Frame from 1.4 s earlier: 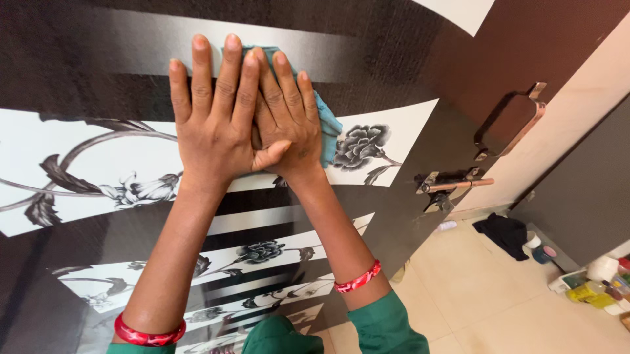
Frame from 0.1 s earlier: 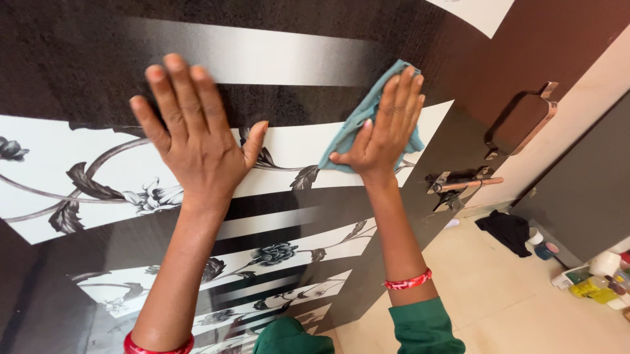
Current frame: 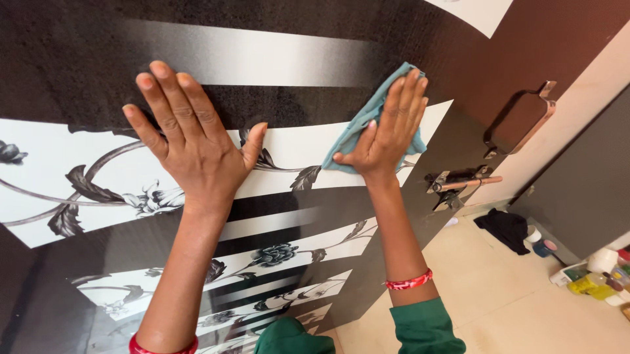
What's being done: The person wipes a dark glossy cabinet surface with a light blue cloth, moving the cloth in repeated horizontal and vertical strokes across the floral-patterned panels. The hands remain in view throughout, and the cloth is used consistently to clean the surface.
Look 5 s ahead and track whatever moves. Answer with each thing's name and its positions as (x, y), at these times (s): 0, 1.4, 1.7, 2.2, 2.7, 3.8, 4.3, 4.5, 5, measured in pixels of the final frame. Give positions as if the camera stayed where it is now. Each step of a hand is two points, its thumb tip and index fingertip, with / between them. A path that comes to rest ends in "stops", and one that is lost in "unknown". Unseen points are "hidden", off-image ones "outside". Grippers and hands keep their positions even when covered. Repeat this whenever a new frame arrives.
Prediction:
light blue cloth: (382, 123) (302, 96) (432, 111) (275, 146) (176, 151) (286, 137) outside outside (301, 77)
left hand: (259, 121)/(185, 88) (255, 159)/(181, 90) (257, 146)/(184, 95) (253, 180)/(252, 158) (236, 154)/(191, 114) (333, 163)/(342, 108) (20, 38)/outside (53, 68)/outside (355, 111)/(365, 25)
right hand: (372, 122)/(402, 79) (263, 114)/(280, 51) (406, 106)/(471, 60) (247, 150)/(295, 126) (362, 129)/(404, 71) (375, 117)/(401, 72) stops

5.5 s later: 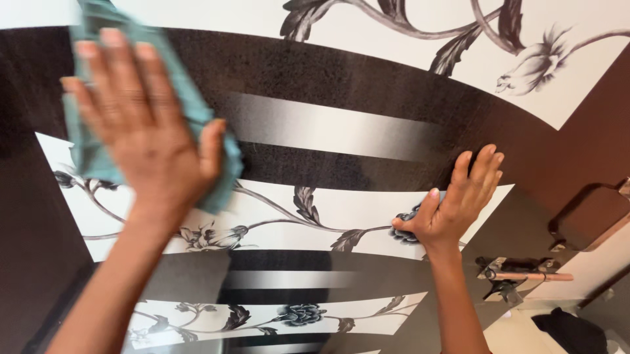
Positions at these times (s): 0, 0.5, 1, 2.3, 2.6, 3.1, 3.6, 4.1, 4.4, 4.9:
light blue cloth: (146, 118) (384, 172) (112, 119) (222, 200) (354, 207) (129, 220) (280, 222) (102, 125) (253, 187) (137, 118)
left hand: (218, 115)/(146, 62) (420, 198)/(443, 141) (174, 93)/(75, 38) (265, 190)/(218, 164) (385, 224)/(393, 187) (179, 205)/(107, 180) (321, 231)/(314, 195) (167, 103)/(78, 54) (305, 199)/(287, 153) (199, 96)/(119, 49)

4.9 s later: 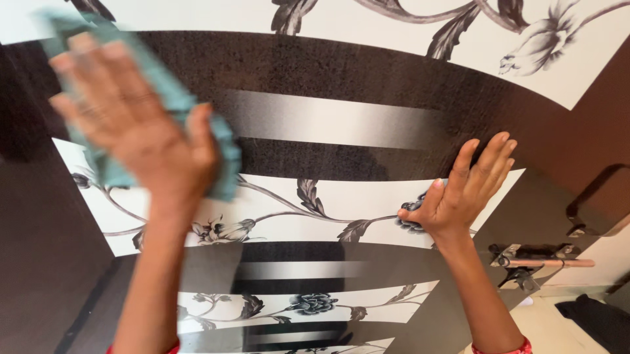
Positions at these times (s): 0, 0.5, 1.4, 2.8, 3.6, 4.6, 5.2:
light blue cloth: (138, 118) (278, 212) (322, 197) (353, 154) (315, 127) (385, 166) (456, 198)
left hand: (197, 93)/(115, 51) (331, 235)/(326, 187) (370, 224)/(377, 176) (401, 182)/(403, 125) (383, 140)/(361, 74) (433, 187)/(431, 131) (318, 144)/(301, 84)
right hand: (438, 178)/(473, 139) (442, 182)/(475, 143) (414, 220)/(473, 148) (405, 217)/(456, 149) (407, 210)/(453, 150) (434, 216)/(467, 161) (440, 193)/(501, 146)

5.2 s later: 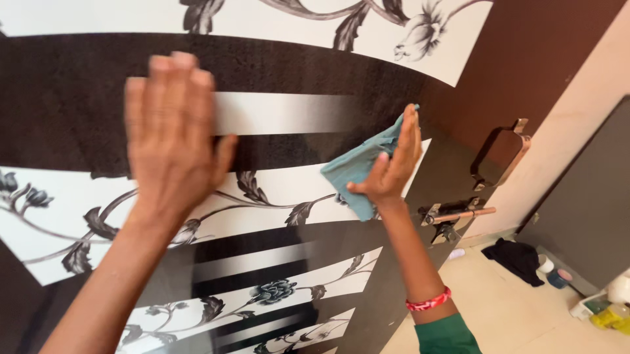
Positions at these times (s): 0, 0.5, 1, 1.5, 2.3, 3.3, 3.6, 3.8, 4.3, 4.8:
light blue cloth: (372, 167) (351, 125) (247, 150) (406, 130) (408, 138) (368, 156) (256, 145) (337, 123) (322, 185) (375, 181)
left hand: (239, 135)/(207, 75) (219, 129)/(179, 66) (232, 158)/(159, 71) (241, 141)/(191, 70) (242, 151)/(191, 78) (233, 135)/(190, 76) (222, 130)/(191, 77) (222, 131)/(190, 78) (221, 133)/(190, 84) (215, 136)/(184, 83)
right hand: (359, 165)/(399, 116) (346, 115)/(371, 68) (234, 189)/(239, 141) (398, 113)/(450, 75) (400, 128)/(447, 92) (351, 152)/(405, 112) (243, 153)/(245, 103) (331, 109)/(357, 63) (297, 203)/(344, 152) (350, 192)/(404, 144)

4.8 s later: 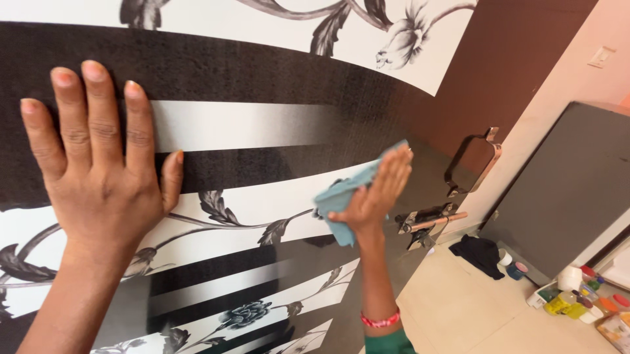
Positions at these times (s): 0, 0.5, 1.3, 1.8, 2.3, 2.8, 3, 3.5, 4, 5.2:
light blue cloth: (356, 195) (211, 241) (219, 157) (319, 167) (312, 108) (284, 195) (212, 208) (345, 206) (213, 217) (186, 224)
left hand: (174, 150)/(133, 87) (171, 147)/(126, 84) (165, 147)/(125, 84) (178, 152)/(133, 87) (186, 157)/(132, 85) (185, 150)/(128, 87) (182, 150)/(132, 83) (184, 150)/(132, 89) (248, 290)/(233, 202) (252, 225)/(217, 184)
right hand: (330, 207)/(387, 156) (194, 243)/(211, 200) (207, 162)/(202, 107) (289, 179)/(346, 114) (303, 92)/(325, 34) (255, 210)/(302, 154) (195, 205)/(201, 161) (329, 200)/(379, 169) (207, 225)/(245, 195) (304, 213)/(348, 149)

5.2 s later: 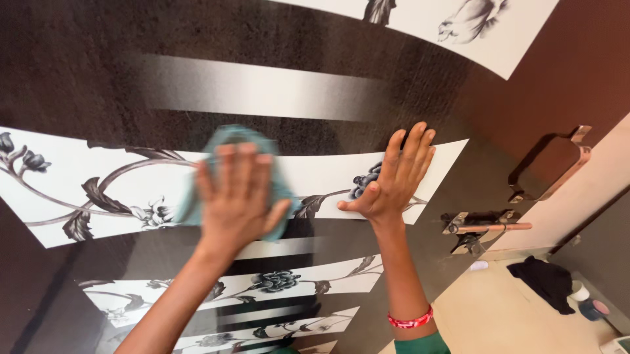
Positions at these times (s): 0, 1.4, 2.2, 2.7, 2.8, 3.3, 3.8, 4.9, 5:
light blue cloth: (236, 185) (272, 92) (301, 147) (83, 99) (69, 124) (300, 180) (60, 182) (52, 177) (66, 195)
left hand: (295, 196)/(266, 151) (332, 126)/(327, 48) (343, 172)/(347, 115) (170, 104)/(85, 44) (141, 113)/(34, 57) (338, 191)/(339, 147) (136, 168)/(33, 139) (123, 157)/(24, 130) (119, 171)/(22, 151)

